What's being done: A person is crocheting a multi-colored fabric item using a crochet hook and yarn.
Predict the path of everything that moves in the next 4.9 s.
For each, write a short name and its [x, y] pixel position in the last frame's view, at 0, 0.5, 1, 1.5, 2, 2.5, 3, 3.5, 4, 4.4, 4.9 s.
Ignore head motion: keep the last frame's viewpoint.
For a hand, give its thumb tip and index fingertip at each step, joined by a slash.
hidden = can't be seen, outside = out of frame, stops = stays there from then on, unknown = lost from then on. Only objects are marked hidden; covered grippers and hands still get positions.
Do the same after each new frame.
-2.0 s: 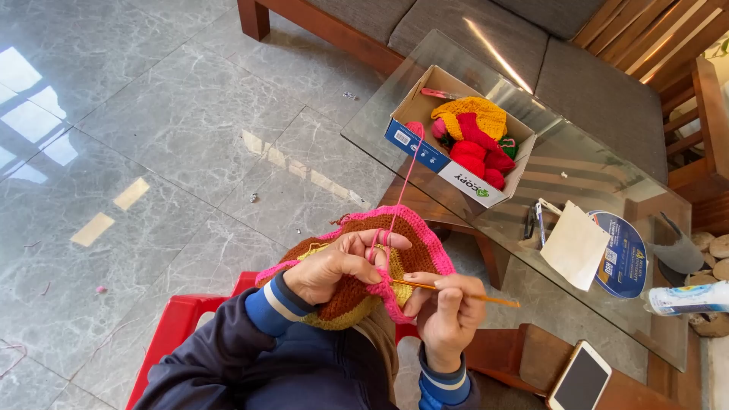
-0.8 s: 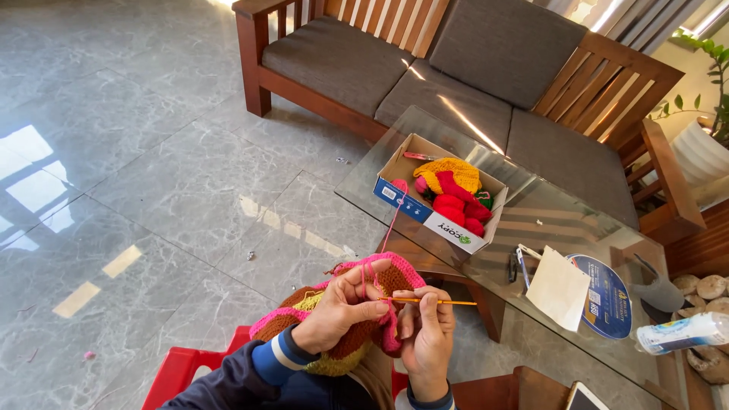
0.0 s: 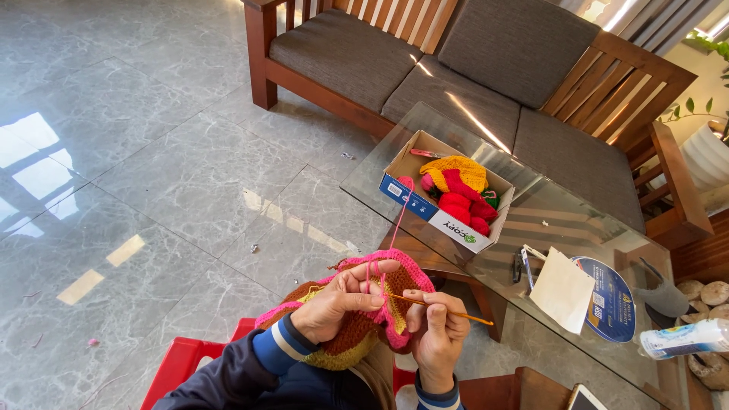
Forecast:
orange metal crochet hook: [441, 309] [438, 305] [430, 300] [434, 296] [437, 293] [440, 296] [418, 311] [438, 297] [419, 332] [432, 325] [434, 301]
pink, brown and yellow crocheted piece: [347, 312] [347, 312] [343, 311] [350, 303] [340, 297] [347, 306] [351, 310] stops
left hand: [383, 301]/[397, 263] [381, 302]/[397, 267] [389, 297]/[396, 288] [331, 258]/[333, 255] [409, 295]/[407, 297] [410, 300]/[409, 249] [390, 307]/[375, 242] [383, 304]/[390, 264] [385, 289]/[382, 255] [382, 294]/[384, 271] [393, 297]/[395, 263]
right hand: [438, 306]/[426, 301] [439, 302]/[425, 300] [414, 294]/[405, 293] [416, 303]/[404, 292] [442, 305]/[427, 276] [423, 292]/[416, 291] [404, 299]/[402, 286] [436, 292]/[422, 293] [399, 310]/[399, 299] [420, 319]/[418, 306] [431, 295]/[418, 292]

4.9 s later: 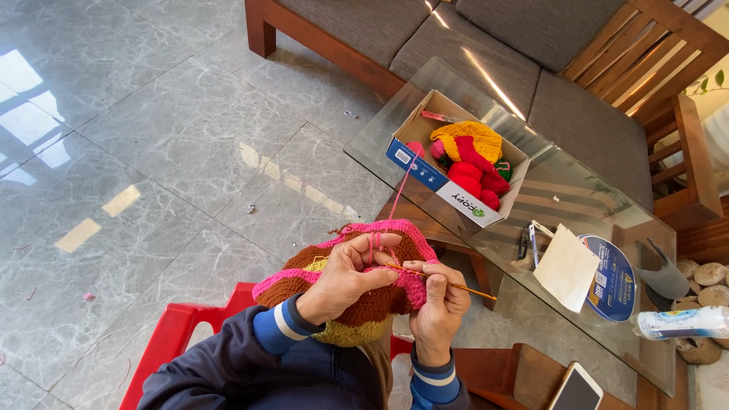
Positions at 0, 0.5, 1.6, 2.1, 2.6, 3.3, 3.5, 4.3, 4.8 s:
orange metal crochet hook: [442, 281] [423, 294] [453, 288] [448, 293] [437, 308] [442, 325] [447, 325] [451, 286] [449, 289]
pink, brown and yellow crocheted piece: [353, 287] [353, 284] [369, 290] [371, 291] [359, 283] [357, 283] stops
left hand: [398, 275]/[401, 238] [406, 278]/[403, 231] [382, 261]/[382, 266] [358, 251]/[369, 284] [410, 289]/[377, 214] [390, 286]/[404, 222] [381, 285]/[403, 240] [393, 288]/[407, 245] [389, 291]/[403, 265]
right hand: [439, 275]/[425, 270] [409, 279]/[409, 267] [452, 283]/[439, 288] [450, 288]/[437, 291] [421, 293]/[414, 281] [434, 315]/[429, 301] [440, 316]/[432, 304] [445, 279]/[431, 279] [448, 287]/[432, 282]

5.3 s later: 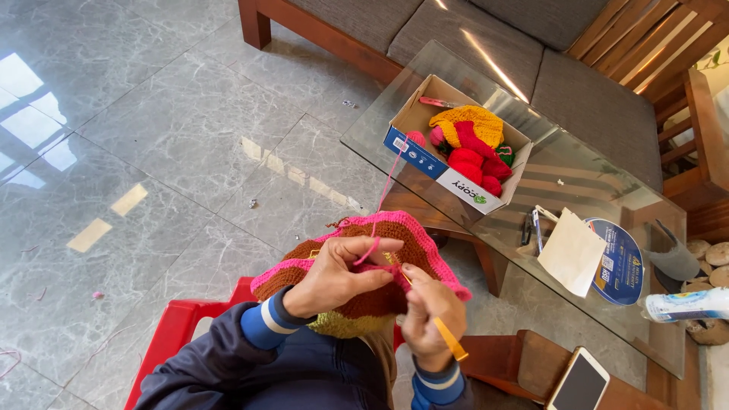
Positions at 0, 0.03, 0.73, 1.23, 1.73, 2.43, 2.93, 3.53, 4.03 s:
orange metal crochet hook: [433, 314] [424, 321] [453, 287] [442, 294] [441, 309] [432, 292] [436, 309] [449, 323] [447, 320]
left hand: [392, 274]/[400, 245] [392, 273]/[399, 241] [387, 275]/[399, 250] [401, 278]/[375, 203] [394, 279]/[378, 200] [403, 281]/[398, 214] [401, 282]/[401, 213] [397, 281]/[408, 229] [395, 275]/[396, 214]
right hand: [415, 295]/[413, 281] [407, 298]/[409, 283] [451, 281]/[433, 278] [429, 283]/[424, 275] [429, 298]/[425, 282] [423, 283]/[416, 275] [425, 303]/[419, 287] [440, 319]/[439, 301] [437, 311]/[434, 293]

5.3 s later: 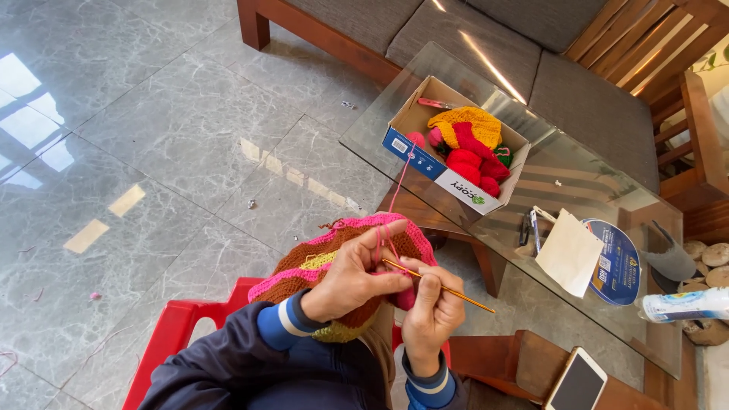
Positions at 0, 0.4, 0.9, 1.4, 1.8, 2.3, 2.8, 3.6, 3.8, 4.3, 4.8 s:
orange metal crochet hook: [440, 286] [435, 304] [456, 276] [417, 299] [457, 295] [461, 287] [442, 306] [461, 297] [429, 298] [450, 313] [455, 313]
pink, brown and yellow crocheted piece: [347, 278] [351, 279] [351, 280] [353, 281] [352, 280] [366, 283] [357, 277] stops
left hand: [409, 280]/[408, 220] [393, 277]/[401, 220] [390, 276]/[402, 231] [399, 276]/[406, 230] [392, 273]/[400, 249] [380, 256]/[366, 261] [412, 279]/[378, 198] [401, 277]/[394, 205] [411, 280]/[394, 211] [387, 279]/[403, 215] [387, 291]/[410, 236]
right hand: [432, 276]/[421, 270] [420, 284]/[422, 270] [456, 271]/[441, 270] [404, 289]/[408, 279] [455, 288]/[442, 285] [463, 282]/[446, 286] [430, 291]/[427, 272] [456, 292]/[445, 289] [414, 280]/[416, 268] [440, 304]/[434, 290] [446, 305]/[437, 296]

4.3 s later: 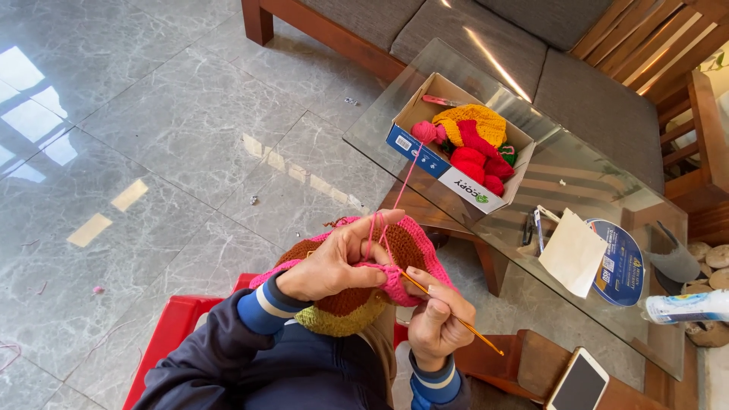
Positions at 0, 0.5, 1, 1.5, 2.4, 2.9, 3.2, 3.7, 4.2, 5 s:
orange metal crochet hook: [451, 312] [455, 312] [452, 275] [436, 280] [443, 310] [451, 303] [445, 273] [462, 274] [469, 275] [460, 270]
left hand: [387, 278]/[404, 213] [388, 289]/[411, 234] [396, 280]/[412, 240] [408, 287]/[410, 226] [379, 277]/[406, 232] [374, 265]/[395, 226] [405, 278]/[410, 218] [384, 247]/[399, 230] [410, 307]/[431, 230] [394, 278]/[407, 226]
right hand: [441, 303]/[435, 288] [447, 304]/[438, 295] [455, 271]/[441, 274] [427, 273]/[416, 267] [433, 298]/[428, 286] [445, 296]/[434, 288] [442, 265]/[429, 262] [458, 270]/[441, 274] [464, 268]/[450, 273] [462, 267]/[445, 266]

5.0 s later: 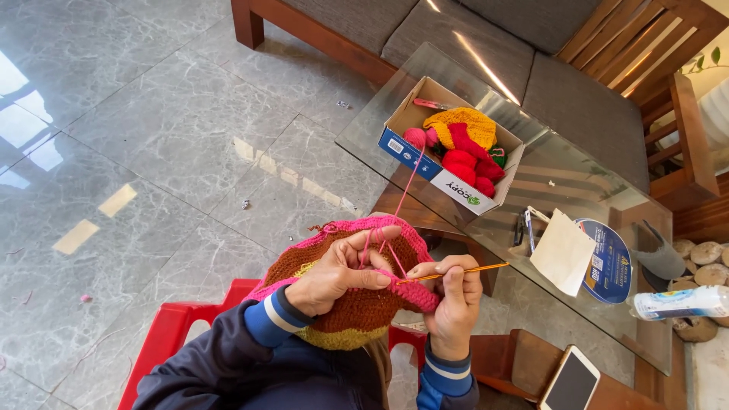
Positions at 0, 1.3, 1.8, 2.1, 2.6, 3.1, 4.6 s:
orange metal crochet hook: [453, 272] [427, 278] [449, 286] [442, 301] [454, 313] [425, 296] [444, 284]
left hand: [389, 281]/[400, 229] [396, 274]/[400, 232] [358, 259]/[393, 235] [410, 280]/[375, 198] [388, 275]/[383, 199] [407, 284]/[397, 222] [396, 284]/[401, 223]
right hand: [456, 269]/[439, 268] [417, 271]/[408, 264] [446, 281]/[432, 281] [429, 287]/[426, 274] [441, 300]/[434, 287] [412, 276]/[409, 265] [435, 274]/[424, 268]

